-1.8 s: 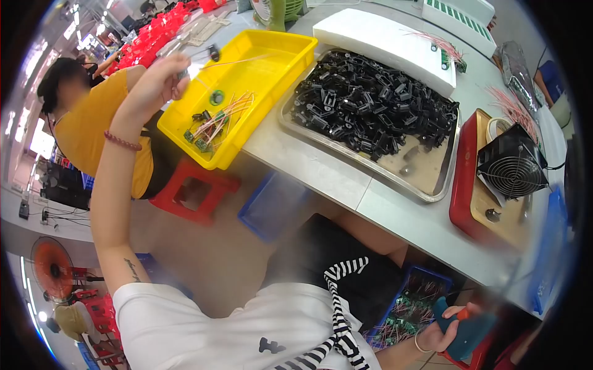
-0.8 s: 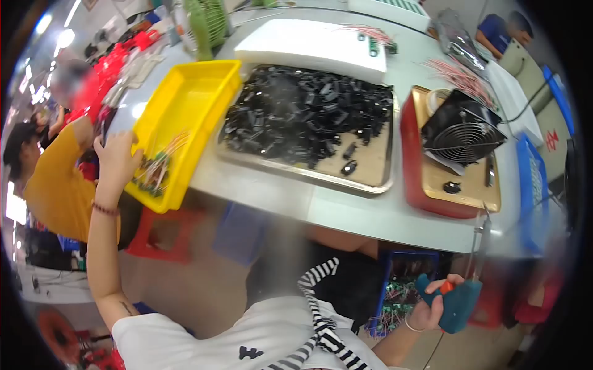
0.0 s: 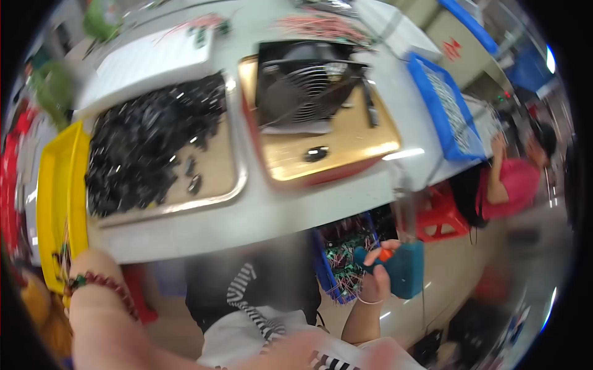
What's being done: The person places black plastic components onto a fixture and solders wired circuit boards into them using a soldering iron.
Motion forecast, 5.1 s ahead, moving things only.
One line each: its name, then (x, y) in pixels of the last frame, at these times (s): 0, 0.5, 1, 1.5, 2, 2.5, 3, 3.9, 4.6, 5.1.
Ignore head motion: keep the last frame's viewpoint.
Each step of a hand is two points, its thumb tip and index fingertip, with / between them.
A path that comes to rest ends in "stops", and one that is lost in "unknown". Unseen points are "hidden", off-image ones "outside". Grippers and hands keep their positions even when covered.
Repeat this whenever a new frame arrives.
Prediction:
teal soldering gun: (406, 262) (402, 248) (407, 244) (410, 249) (407, 250) (411, 265) (384, 279) (401, 269) (400, 264) (398, 264)
green wired circuit board: hidden hidden hidden (191, 26) outside (151, 181) (225, 181) (253, 188) (253, 164) (253, 158)
left hand: outside (307, 287)/(320, 281) (174, 34)/(179, 30) (191, 21)/(189, 23) outside (88, 181)/(100, 177) (216, 183)/(213, 180) (256, 203)/(247, 189) (265, 182)/(259, 167) (269, 168)/(257, 171)
right hand: (377, 268)/(395, 241) (373, 254)/(390, 227) (378, 247)/(396, 223) (384, 249)/(401, 230) (380, 247)/(398, 224) (378, 270)/(399, 245) (352, 276)/(376, 255) (367, 272)/(386, 246) (366, 268)/(384, 240) (364, 269)/(380, 241)

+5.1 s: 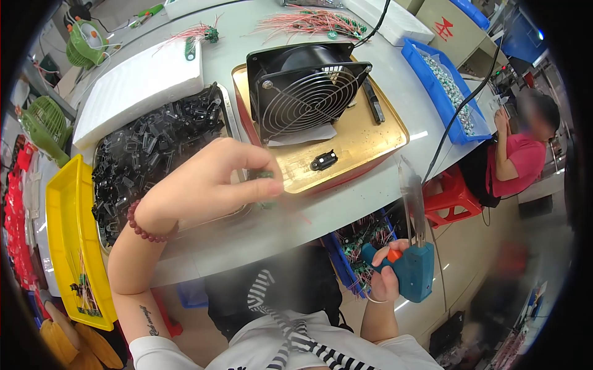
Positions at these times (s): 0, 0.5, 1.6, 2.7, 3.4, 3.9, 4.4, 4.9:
teal soldering gun: (417, 262) (418, 261) (412, 254) (394, 242) (402, 244) stops
green wired circuit board: (261, 179) (295, 163) (296, 182) hidden hidden hidden hidden hidden
left hand: (278, 188)/(267, 191) (299, 177)/(296, 174) (303, 193)/(301, 188) (303, 156)/(302, 154) (303, 159)/(303, 156) (302, 164)/(303, 157) stops
right hand: (383, 271)/(397, 240) (385, 271)/(399, 239) (379, 263)/(397, 232) (363, 257)/(374, 234) (377, 257)/(383, 233) (366, 256)/(380, 231) (374, 258)/(382, 231) (368, 260)/(381, 227)

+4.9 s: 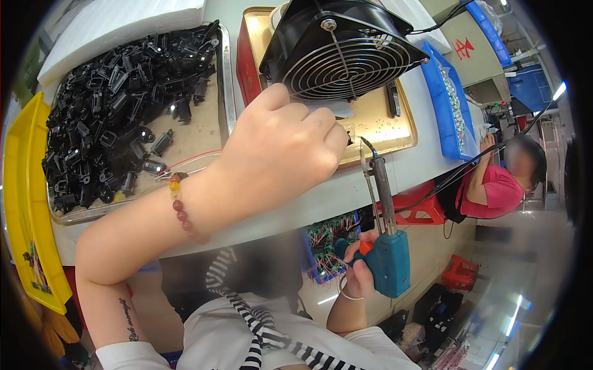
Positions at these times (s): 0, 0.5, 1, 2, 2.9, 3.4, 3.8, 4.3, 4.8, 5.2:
left hand: (311, 142)/(317, 132) (310, 141)/(317, 131) (297, 150)/(294, 151) (297, 154)/(296, 149) (298, 156)/(294, 154) (299, 157)/(297, 153) (297, 159)/(297, 152) (296, 158)/(295, 155) stops
right hand: (355, 262)/(373, 228) (358, 263)/(375, 229) (359, 266)/(377, 230) (356, 243)/(360, 239) (351, 258)/(362, 239) (353, 264)/(365, 240) (359, 244)/(360, 241) (350, 259)/(366, 230) (353, 267)/(371, 229) (356, 267)/(373, 230)

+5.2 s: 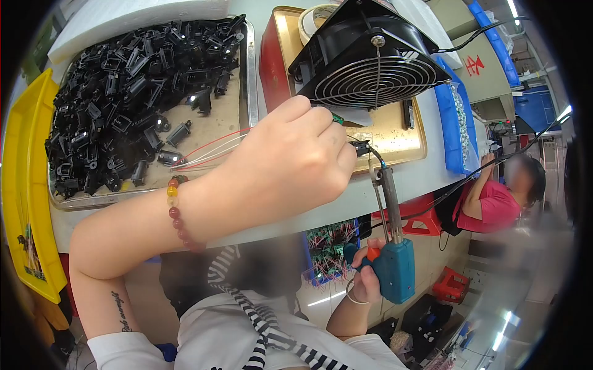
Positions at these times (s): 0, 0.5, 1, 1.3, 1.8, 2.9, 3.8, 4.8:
teal soldering gun: (397, 258) (409, 250) (397, 261) (403, 263) (404, 262) (399, 268) (391, 278) (406, 254)
green wired circuit board: (337, 120) (327, 112) (327, 112) (327, 112) (327, 113) hidden hidden hidden
black plastic component: (171, 158) (171, 158) (171, 158) (171, 158) (171, 158) (171, 158) (171, 158) (230, 135)
left hand: (320, 161)/(318, 159) (379, 275)/(409, 260) unknown
right hand: (362, 271)/(380, 236) (377, 253)/(383, 229) (363, 266)/(382, 238) (372, 271)/(390, 239) (372, 269)/(392, 240) (371, 274)/(383, 243) (354, 288)/(378, 248) (378, 259)/(393, 235)

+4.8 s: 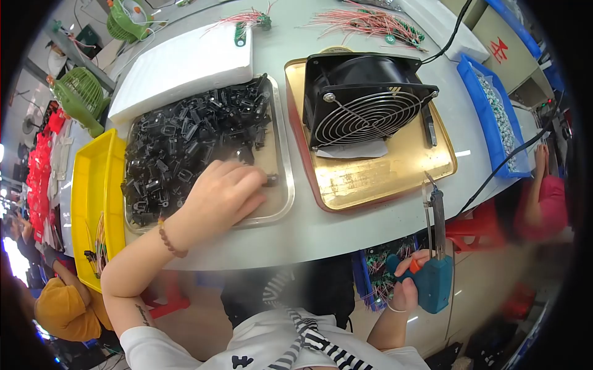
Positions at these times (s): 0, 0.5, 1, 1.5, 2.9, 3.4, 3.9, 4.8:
teal soldering gun: (435, 275) (435, 278) (435, 277) (430, 279) (442, 285) (441, 282) (435, 287) (432, 288)
black plastic component: (269, 179) (345, 180) (338, 182) (338, 182) (383, 175) (380, 176) (372, 178) (372, 178)
black plastic component: hidden hidden hidden (242, 178) hidden hidden (339, 182) (339, 182)
left hand: (260, 195)/(263, 182) (332, 191)/(339, 178) (293, 189)/(304, 172) (239, 191)/(238, 176) (365, 187)/(366, 179) (363, 185)/(361, 180) outside (243, 144)/(251, 151)
right hand: (406, 280)/(424, 256) (408, 281)/(424, 256) (405, 279)/(425, 258) (402, 284)/(418, 257) (415, 287)/(433, 264) (411, 283)/(430, 264) (405, 287)/(419, 266) (401, 289)/(419, 266)

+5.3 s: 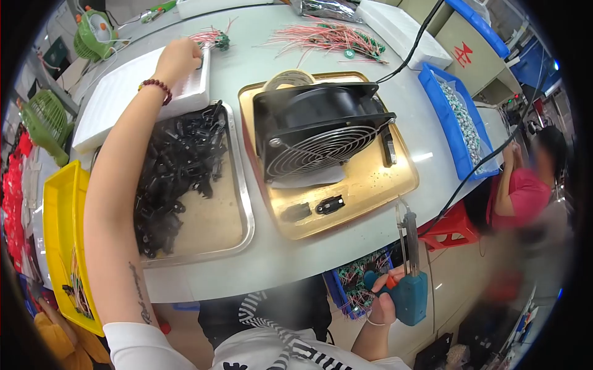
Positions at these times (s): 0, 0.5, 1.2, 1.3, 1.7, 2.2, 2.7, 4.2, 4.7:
teal soldering gun: (410, 290) (407, 287) (407, 297) (405, 299) (401, 308) (399, 308) (398, 304) (373, 302) (368, 300)
green wired circuit board: hidden (198, 50) (179, 170) (204, 229) (216, 250) (219, 243) (264, 231) (256, 216) (266, 210)
left hand: (196, 61)/(199, 57) (199, 60)/(197, 59) (149, 169)/(152, 162) (191, 226)/(190, 226) (201, 240)/(200, 223) (221, 252)/(222, 244) (259, 241)/(267, 230) (275, 219)/(273, 216) (281, 206)/(276, 203)
right hand: (382, 295)/(399, 273) (377, 294)/(394, 270) (377, 304)/(394, 278) (376, 305)/(394, 279) (370, 311)/(388, 287) (368, 312)/(386, 289) (366, 309)/(385, 285) (340, 307)/(357, 281) (334, 311)/(353, 282)

